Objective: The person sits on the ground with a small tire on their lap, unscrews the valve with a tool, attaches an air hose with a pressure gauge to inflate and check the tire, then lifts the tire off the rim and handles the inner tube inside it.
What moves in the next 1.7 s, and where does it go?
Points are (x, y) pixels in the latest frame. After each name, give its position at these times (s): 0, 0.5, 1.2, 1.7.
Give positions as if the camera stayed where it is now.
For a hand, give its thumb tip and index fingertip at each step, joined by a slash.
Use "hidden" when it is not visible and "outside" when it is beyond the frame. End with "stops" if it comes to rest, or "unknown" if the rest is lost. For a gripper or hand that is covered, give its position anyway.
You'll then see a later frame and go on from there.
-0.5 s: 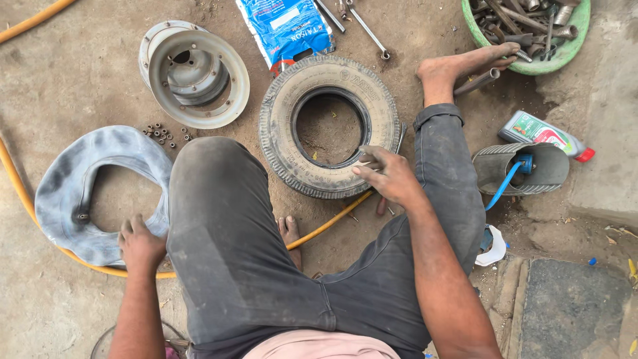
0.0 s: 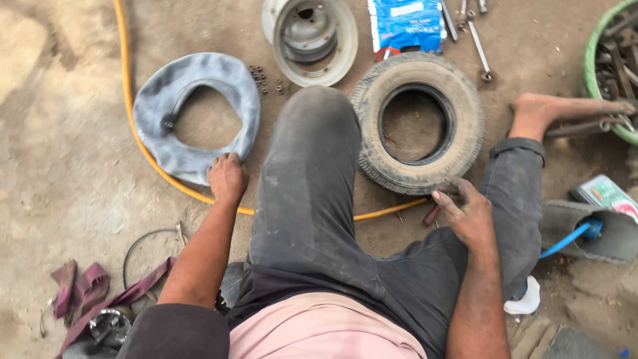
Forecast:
gray rubber inner tube: (196, 118) (168, 81) (444, 135) (417, 140)
left hand: (238, 161)/(235, 158) (121, 35)/(127, 58) (395, 229)/(411, 217) (454, 74)/(460, 49)
right hand: (435, 195)/(445, 180) (444, 193)/(449, 181) (511, 187)/(497, 182) (461, 184)/(457, 184)

